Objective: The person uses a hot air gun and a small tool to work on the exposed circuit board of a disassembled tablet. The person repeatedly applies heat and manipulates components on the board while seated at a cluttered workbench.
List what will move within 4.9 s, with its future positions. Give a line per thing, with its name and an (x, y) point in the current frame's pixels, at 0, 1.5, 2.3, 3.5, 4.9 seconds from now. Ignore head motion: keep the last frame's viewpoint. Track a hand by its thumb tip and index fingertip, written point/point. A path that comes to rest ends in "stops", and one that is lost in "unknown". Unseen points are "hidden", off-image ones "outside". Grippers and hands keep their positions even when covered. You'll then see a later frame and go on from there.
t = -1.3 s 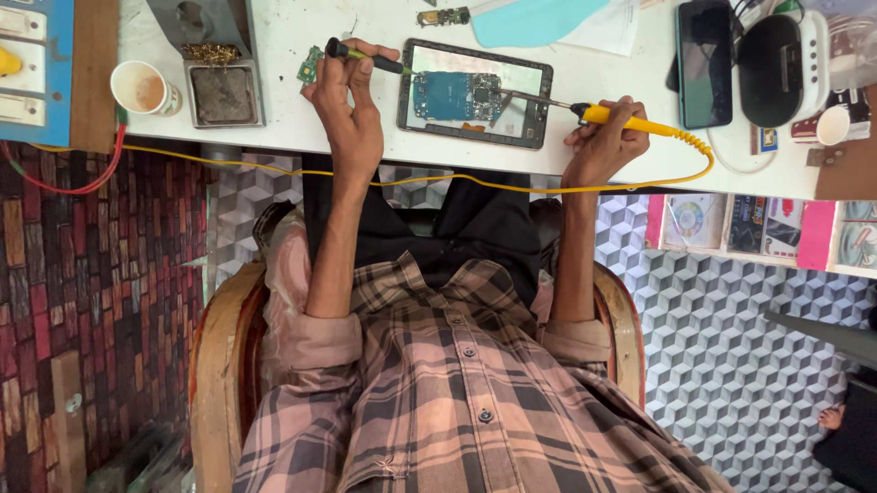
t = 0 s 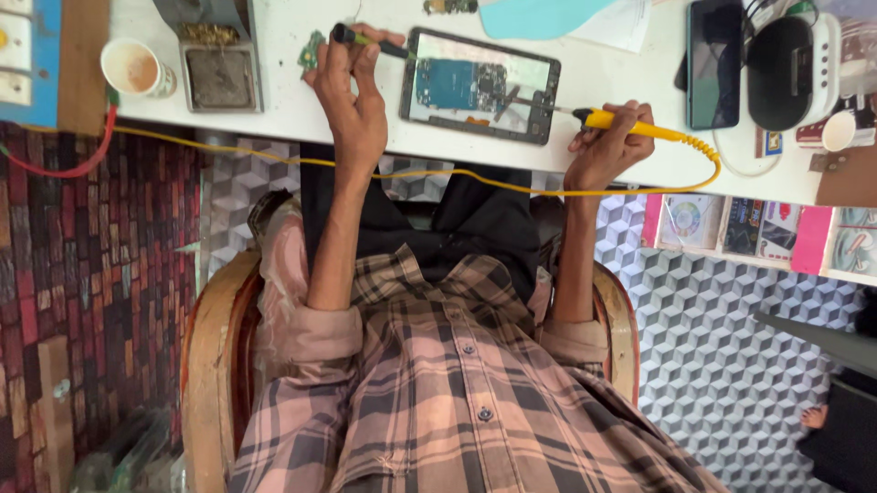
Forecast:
yellow soldering iron: (606, 120) (570, 120) (605, 124) (590, 124) (580, 100)
right hand: (636, 101)/(609, 117) (554, 100)/(562, 113) (642, 114)/(614, 120) (625, 110)/(602, 125) (573, 65)/(577, 97)

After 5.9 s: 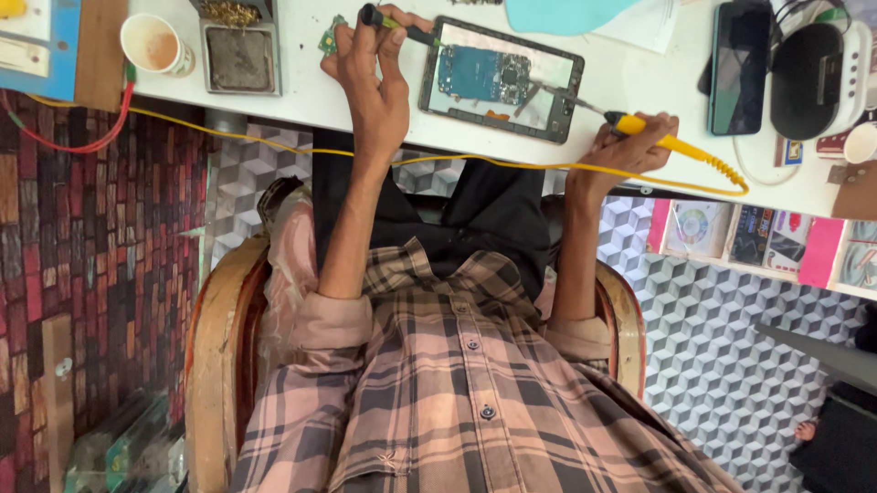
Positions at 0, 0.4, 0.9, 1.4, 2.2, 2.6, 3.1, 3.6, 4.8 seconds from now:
yellow soldering iron: (632, 125) (624, 124) (620, 119) (618, 116) (620, 92) (618, 95) (630, 111) (622, 102) outside
black and green screwdriver: (400, 26) (400, 21) (403, 23) (398, 22) (398, 24) (402, 34) (396, 27) (395, 22) (382, 37)
right hand: (675, 116)/(645, 123) (660, 116)/(630, 127) (659, 109)/(626, 119) (655, 105)/(623, 117) (612, 59)/(614, 101) (587, 73)/(599, 92) (668, 101)/(635, 106) (652, 88)/(621, 99) outside/(621, 24)

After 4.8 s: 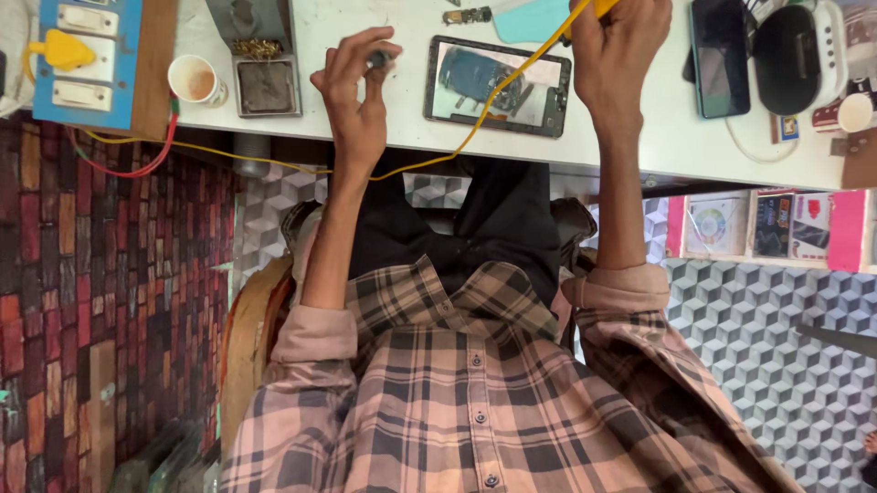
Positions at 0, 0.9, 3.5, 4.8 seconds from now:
yellow soldering iron: (600, 7) (591, 12) (601, 39) (596, 92)
black and green screwdriver: (378, 59) (402, 59) hidden (392, 37)
left hand: (389, 59)/(399, 54) outside/(574, 4) unknown
right hand: outside/(590, 32) (560, 34)/(583, 30) (596, 19)/(603, 32) (616, 79)/(607, 93)

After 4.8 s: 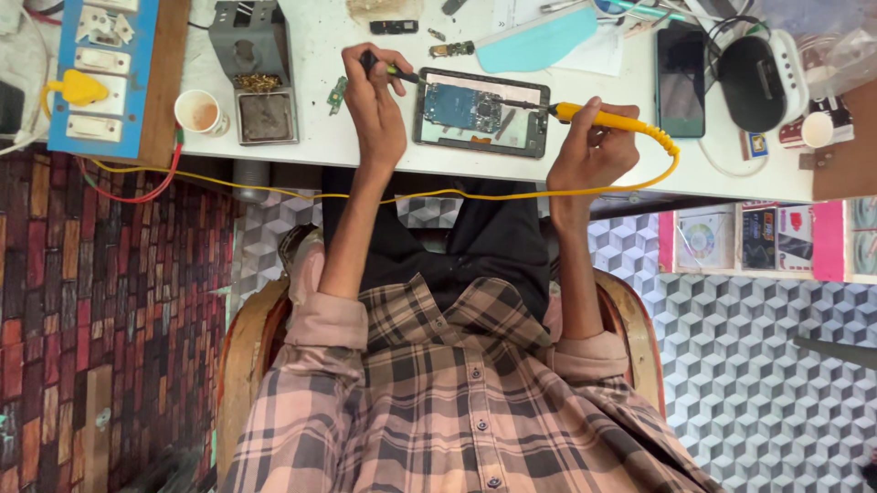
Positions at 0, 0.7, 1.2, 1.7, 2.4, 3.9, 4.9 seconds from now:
yellow soldering iron: (578, 114) (606, 111) (605, 119) (599, 128) (605, 121) (617, 130) (614, 134)
black and green screwdriver: (393, 70) (397, 76) (397, 82) (398, 77) (403, 80) (392, 85) (462, 70)
blue circuit board: (462, 108) (462, 108) (471, 104) (474, 107) (481, 101) (481, 104) (482, 112)
left hand: (380, 65)/(390, 61) (386, 68)/(396, 73) (380, 65)/(391, 71) (380, 66)/(392, 71) (386, 80)/(394, 86) (367, 72)/(377, 75) (447, 54)/(466, 60)
right hand: (595, 102)/(589, 114) (642, 106)/(620, 108) (635, 111)/(617, 115) (628, 115)/(613, 124) (636, 121)/(618, 126) (651, 121)/(629, 124) (648, 133)/(628, 128)

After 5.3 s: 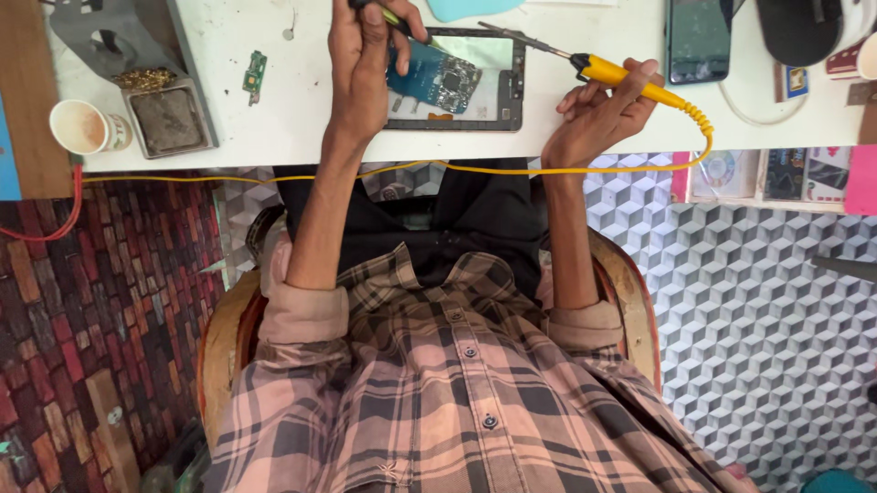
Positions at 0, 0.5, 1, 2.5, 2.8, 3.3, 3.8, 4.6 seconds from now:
yellow soldering iron: (608, 73) (610, 69) (603, 70) (603, 76) (600, 70) (570, 40) (598, 36) (590, 73)
black and green screwdriver: (395, 19) (332, 13) (323, 24) (325, 37) (316, 38) (321, 37) (325, 37) (313, 38)
blue circuit board: (434, 77) (432, 73) (428, 71) (415, 70) (407, 77) stops
left hand: (368, 10)/outside (303, 7)/outside (296, 14)/outside (296, 34)/outside (292, 37)/outside (299, 35)/outside (300, 36)/outside (283, 31)/outside
right hand: (654, 71)/(626, 64) (655, 66)/(627, 63) (650, 64)/(623, 65) (646, 68)/(620, 73) (651, 50)/(622, 69) outside/(581, 39) outside/(610, 30) (641, 46)/(612, 74)

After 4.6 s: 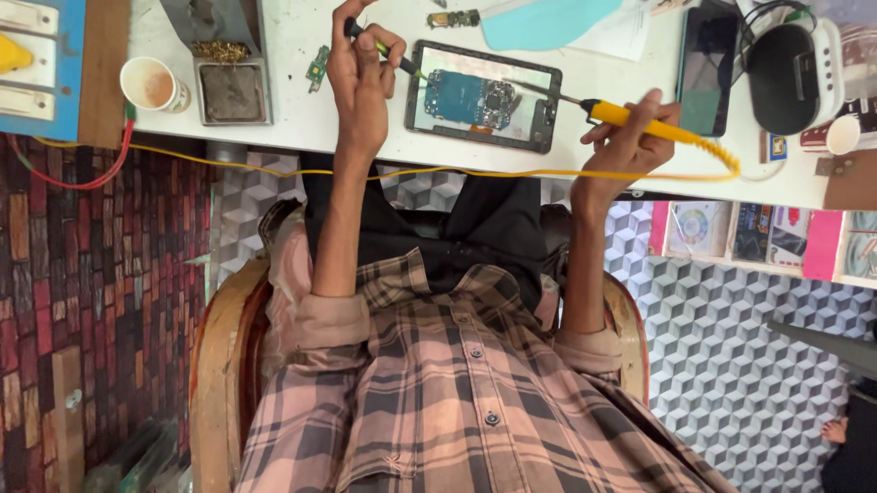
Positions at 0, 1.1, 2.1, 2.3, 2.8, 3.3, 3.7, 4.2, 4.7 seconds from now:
yellow soldering iron: (615, 115) (619, 122) (607, 90) (603, 94) (607, 102) (601, 98) (595, 112) (617, 115) (606, 130)
left hand: (364, 42)/outside (364, 36)/(378, 9) (361, 45)/(375, 14) (362, 36)/(369, 5) (366, 39)/(385, 17) (361, 39)/(381, 22) (369, 44)/(388, 19) (367, 40)/(383, 13) (365, 36)/(382, 12)
right hand: (662, 97)/(632, 119) (659, 110)/(629, 124) (605, 55)/(609, 91) (605, 55)/(602, 98) (618, 62)/(612, 108) (620, 60)/(613, 107) (613, 74)/(599, 117) (659, 102)/(625, 115) (648, 118)/(616, 129)

